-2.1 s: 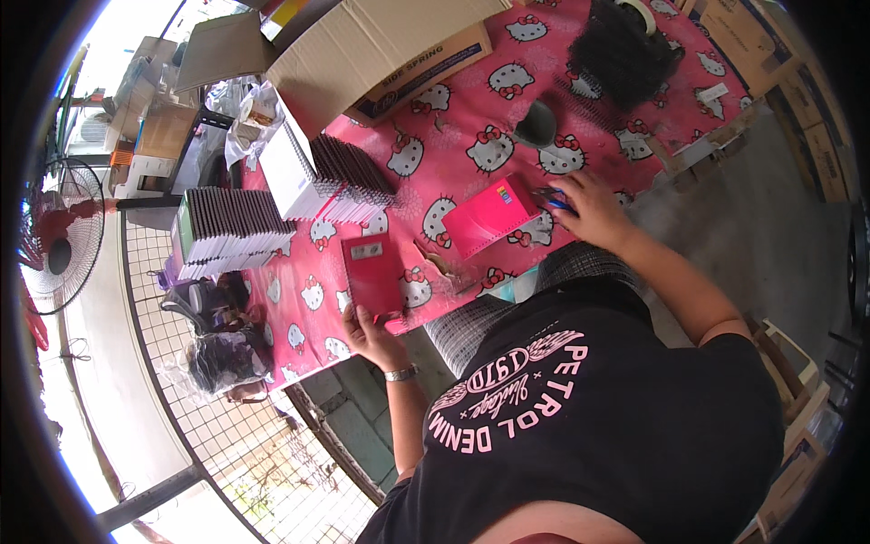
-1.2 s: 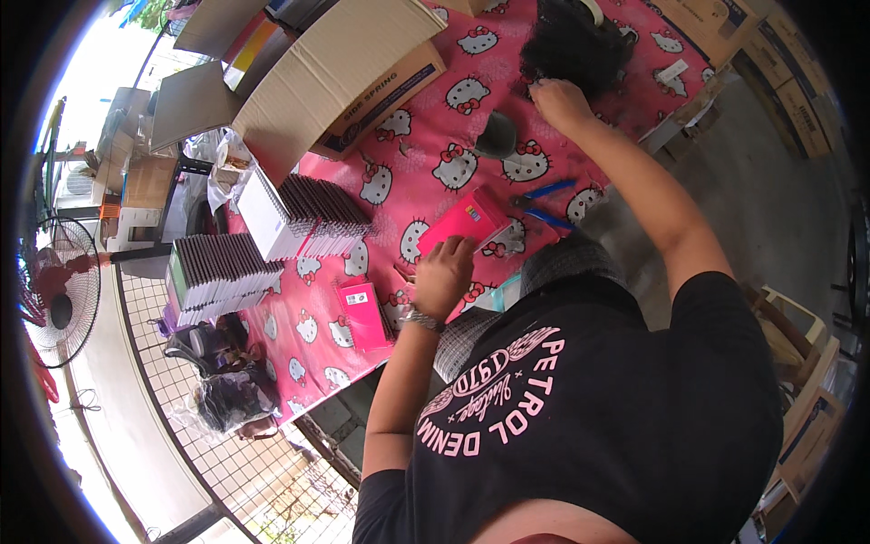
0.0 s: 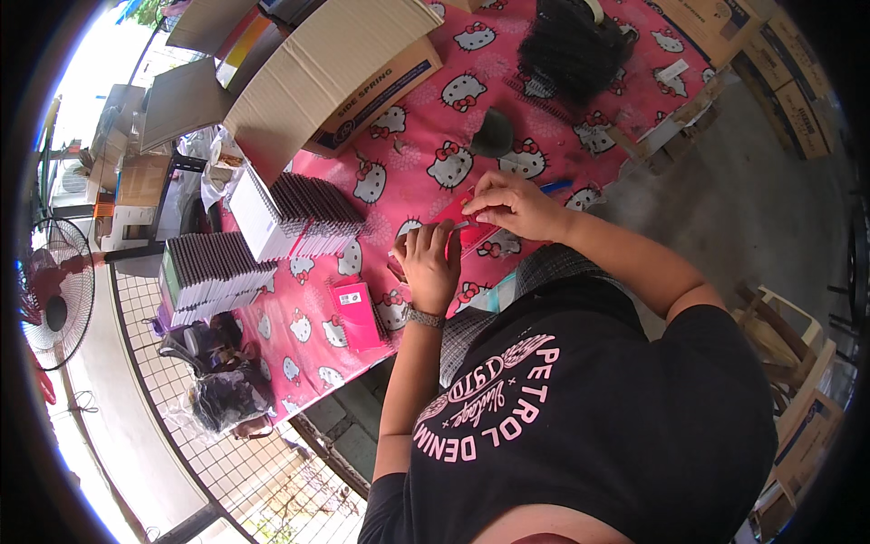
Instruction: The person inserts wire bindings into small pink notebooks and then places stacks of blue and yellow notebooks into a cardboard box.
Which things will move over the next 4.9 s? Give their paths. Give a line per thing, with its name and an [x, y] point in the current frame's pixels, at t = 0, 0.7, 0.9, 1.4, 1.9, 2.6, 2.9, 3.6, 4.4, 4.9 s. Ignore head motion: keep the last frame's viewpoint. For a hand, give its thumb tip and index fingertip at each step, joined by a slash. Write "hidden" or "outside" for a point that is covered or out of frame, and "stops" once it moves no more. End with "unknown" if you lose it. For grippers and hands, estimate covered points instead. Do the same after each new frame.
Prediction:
blue-handled pliers: [555, 188] [555, 188] [555, 188] [555, 188] [555, 188] [555, 188] [555, 188] [444, 271] [449, 275] [545, 203]
dark green rubber pad: [492, 133] [492, 133] [487, 153] [463, 215] [454, 203] [455, 155] [478, 136] stops
small pink notebook: [462, 231] [460, 234] [459, 237] [451, 244] [447, 239] [441, 231] [440, 226] [441, 218] [429, 219] [353, 313]
black wire coil: [481, 220] [482, 228] [485, 233] [473, 232] [455, 230] [441, 226] [434, 214] [432, 207] [426, 215] hidden
left hand: [453, 234]/[449, 221] [468, 235]/[460, 221] [464, 238]/[451, 224] [454, 243]/[435, 232] [446, 243]/[431, 227] [419, 239]/[413, 229] [415, 241]/[405, 233] [418, 234]/[409, 230] [416, 255]/[410, 242] [365, 279]/[352, 265]
right hand: [482, 218]/[468, 210] [472, 188]/[473, 170] [495, 175]/[482, 157] [476, 221]/[443, 215] [472, 225]/[438, 219] [465, 181]/[445, 159] [516, 195]/[511, 157] [469, 275]/[447, 238] [448, 285]/[438, 264] [536, 139]/[536, 118]

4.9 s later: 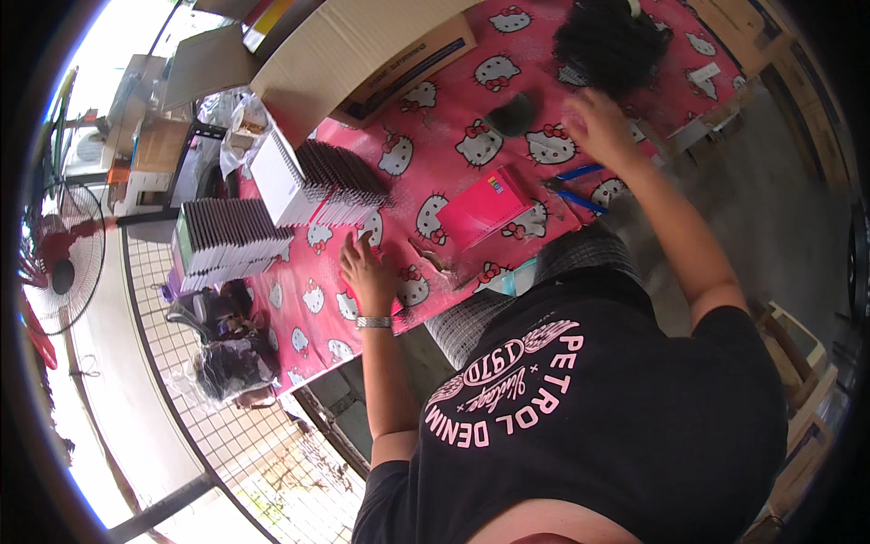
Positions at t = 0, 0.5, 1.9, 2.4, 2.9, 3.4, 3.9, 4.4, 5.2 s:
blue-handled pliers: [570, 186] [570, 186] [570, 186] [570, 186] [570, 186] [570, 186] [570, 186] [570, 186] [466, 235]
dark green rubber pad: [513, 116] [513, 116] [513, 116] [506, 121] [499, 180] [514, 187] [490, 180] [484, 151] [507, 125]
small pink notebook: [484, 208] [484, 208] [487, 204] [482, 201] [475, 211] [472, 208] [468, 214] [472, 203] [473, 190]
black wire coil: hidden hidden [509, 192] [507, 204] [502, 207] [509, 203] [503, 200] [482, 192] [465, 177]
left hand: [385, 250]/[373, 234] [475, 241]/[480, 220] [493, 202]/[486, 183] [495, 206]/[481, 191] [493, 217]/[472, 200] [491, 213]/[475, 197] [484, 212]/[470, 198] [463, 207]/[456, 199] [446, 218]/[443, 210]
right hand: [569, 125]/[571, 105] [574, 92]/[565, 75] [501, 192]/[496, 176] [503, 137]/[504, 110] [512, 196]/[485, 188] [523, 199]/[497, 189] [509, 193]/[482, 184] [490, 168]/[474, 149] [479, 241]/[462, 213]

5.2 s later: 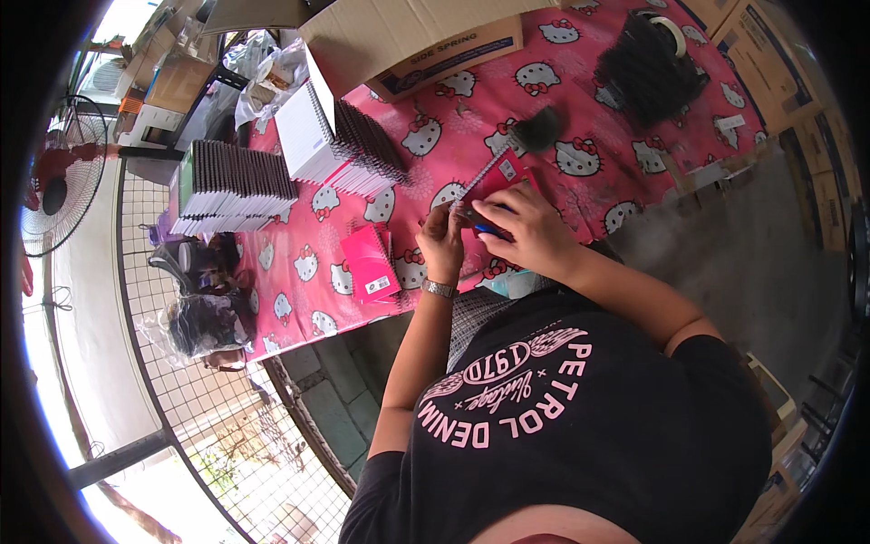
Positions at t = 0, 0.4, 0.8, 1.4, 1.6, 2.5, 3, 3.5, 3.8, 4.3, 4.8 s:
blue-handled pliers: [484, 227] [495, 248] [582, 184] [605, 190] stops
dark green rubber pad: [537, 129] [537, 129] [537, 129] [537, 129] [537, 129] [537, 129] [537, 129] [518, 173] [527, 183] [501, 193] [492, 186]
small pink notebook: [492, 186] [485, 191] [364, 268] stops
small pink notebook: [507, 201] [507, 201] [507, 201] [507, 201] [510, 203] [502, 205] [493, 202] [490, 206] [497, 214] stops
black wire coil: [484, 173] [479, 185] [380, 264] hidden hidden hidden hidden hidden hidden hidden hidden
black wire coil: hidden hidden hidden [565, 168] [542, 186] [534, 201] [537, 194] [511, 204] [512, 209] [504, 209] [499, 208]
left hand: [457, 209]/[455, 201] [454, 223]/[448, 212] [350, 297]/[340, 298] [493, 235]/[503, 217] [476, 210]/[484, 193] [511, 213]/[502, 200] [529, 215]/[525, 190] [506, 213]/[488, 188] [504, 217]/[492, 200] [470, 213]/[462, 200] [470, 213]/[462, 199]
right hand: [491, 236]/[480, 206] [482, 244]/[478, 235] [581, 189]/[587, 168] [576, 172]/[567, 159] [541, 191]/[532, 178] [540, 205]/[527, 198] [541, 201]/[536, 187] [526, 182]/[507, 169] [536, 192]/[503, 184] [510, 198]/[482, 192] [497, 199]/[477, 187]

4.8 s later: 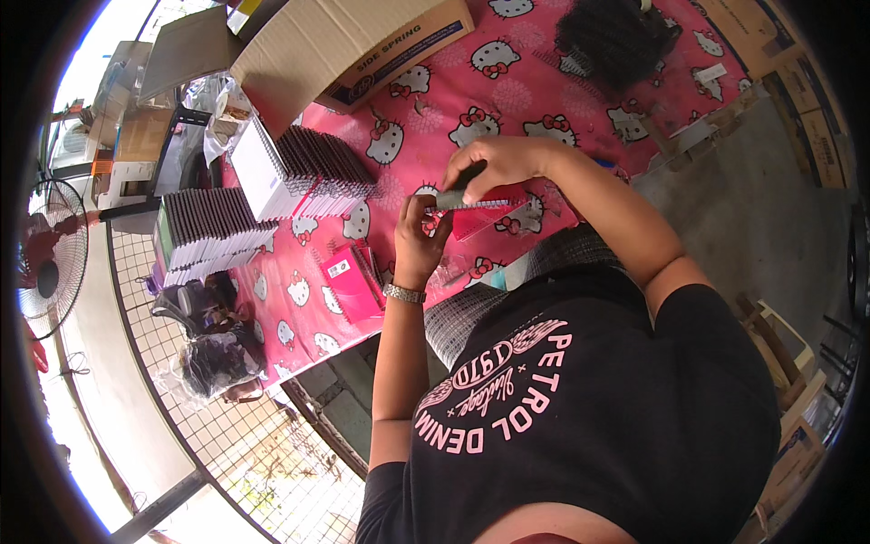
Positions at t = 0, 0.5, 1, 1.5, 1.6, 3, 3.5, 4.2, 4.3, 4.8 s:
blue-handled pliers: [601, 165] [601, 165] [463, 240] [456, 252] [454, 255] hidden [600, 156] stops
dark green rubber pad: [459, 188] [511, 115] stops
small pink notebook: [474, 209] [461, 191] [468, 178] [450, 184] [447, 185] [350, 281] stops
small pink notebook: [485, 220] [485, 220] [485, 220] [485, 220] [485, 220] [485, 220] [502, 199] [500, 201] [498, 202] [493, 203]
black wire coil: [476, 204] [454, 179] [457, 172] [443, 180] [439, 182] hidden hidden hidden hidden hidden
black wire coil: hidden hidden hidden hidden hidden [529, 123] [502, 190] [499, 193] [498, 193] [495, 202]
left hand: [447, 214]/[436, 201] [427, 206]/[424, 198] [436, 214]/[429, 204] [426, 227]/[422, 214] [424, 228]/[419, 216] [480, 225]/[481, 208] [476, 203]/[474, 191] [476, 203]/[474, 192] [477, 205]/[474, 191] [480, 212]/[473, 195]
right hand: [469, 199]/[447, 189] [539, 156]/[543, 115] [481, 246]/[463, 208] [468, 264]/[453, 232] [466, 261]/[451, 230] [539, 137]/[529, 114] [501, 191]/[486, 181] [507, 192]/[493, 187] [507, 199]/[494, 191] [490, 187]/[487, 172]

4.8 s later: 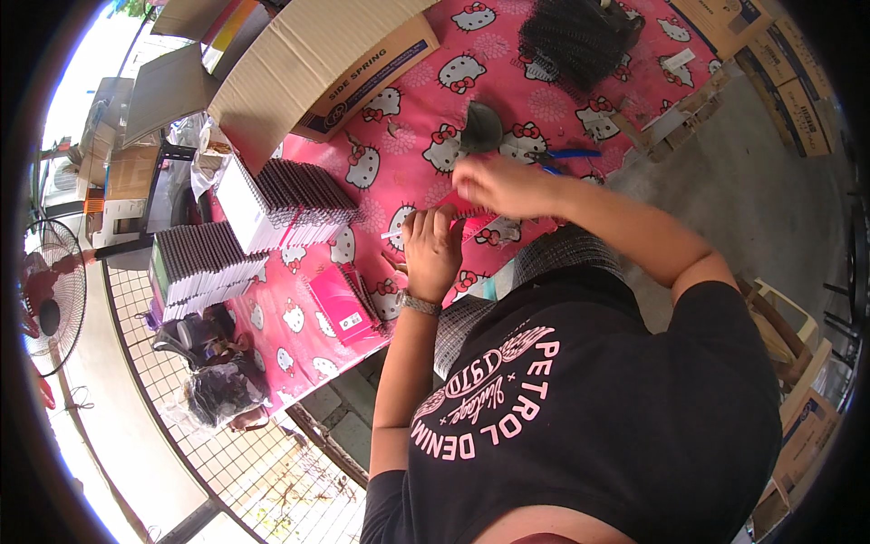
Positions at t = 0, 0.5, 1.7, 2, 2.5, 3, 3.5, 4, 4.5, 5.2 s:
blue-handled pliers: [563, 159] [563, 159] [563, 159] [563, 159] [563, 159] [563, 159] [540, 190] [442, 246] [534, 167] [546, 161]
dark green rubber pad: [481, 128] [459, 197] [438, 207] [440, 220] [496, 114] stops
small pink notebook: [459, 219] [452, 227] [449, 227] [455, 228] [444, 204] [441, 220] [454, 194] [453, 196] [342, 303] [337, 306]
small pink notebook: hidden hidden [460, 224] [460, 224] [460, 224] [460, 224] [460, 224] [460, 224] [460, 224] [478, 219]
black wire coil: [476, 214] [469, 218] [462, 224] [467, 225] [443, 199] [431, 208] [446, 179] [445, 186] [359, 293] hidden
left hand: [462, 225]/[453, 210] [460, 230]/[440, 215] [439, 235]/[423, 224] [436, 234]/[419, 224] [425, 222]/[415, 217] [433, 213]/[420, 205] [426, 213]/[420, 212] [425, 226]/[420, 214] [337, 334]/[331, 330] [496, 246]/[477, 214]
right hand: [469, 200]/[465, 186] [474, 203]/[453, 196] [457, 213]/[433, 209] [454, 219]/[432, 215] [491, 183]/[474, 150] [449, 211]/[436, 190] [539, 208]/[538, 167] [463, 253]/[449, 218] [542, 168]/[544, 136] [559, 52]/[552, 38]

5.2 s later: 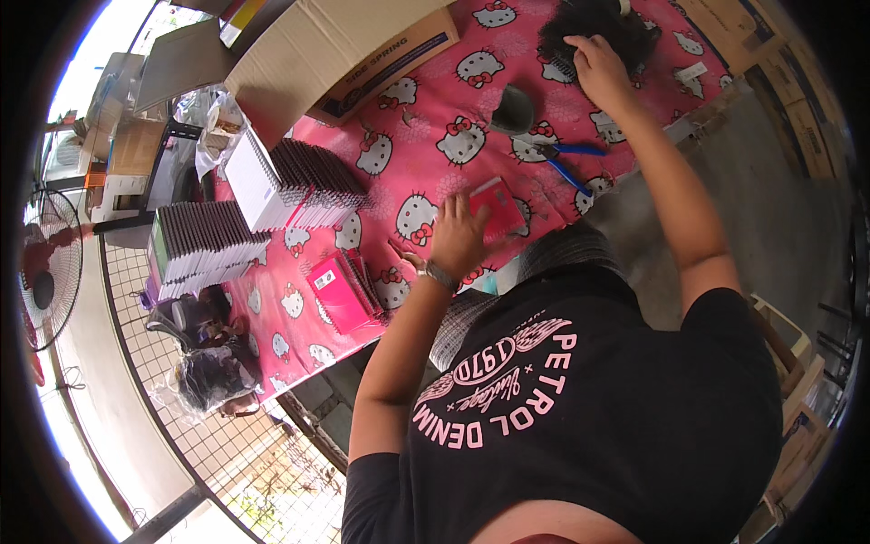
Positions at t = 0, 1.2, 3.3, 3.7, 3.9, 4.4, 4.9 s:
blue-handled pliers: [563, 160] [563, 160] [563, 160] [563, 160] [563, 160] [563, 160] [452, 262]
dark green rubber pad: [513, 110] [513, 110] [437, 202] [436, 212] [439, 217] [509, 106] [510, 113]
small pink notebook: [489, 211] [453, 223] [447, 227] [446, 231] [446, 230] [436, 216] [422, 217]
black wire coil: hidden [490, 214] [479, 216] [477, 224] [475, 224] [440, 203] [428, 196]
left hand: [501, 242]/[484, 209] [464, 221]/[457, 210] [438, 237]/[425, 226] [439, 237]/[424, 225] [438, 238]/[423, 226] [419, 230]/[412, 222] [413, 235]/[406, 227]
right hand: [574, 55]/[568, 41] [483, 206]/[470, 197] [456, 211]/[437, 210] [455, 219]/[437, 221] [454, 219]/[430, 223] [511, 122]/[509, 77] [484, 248]/[467, 207]

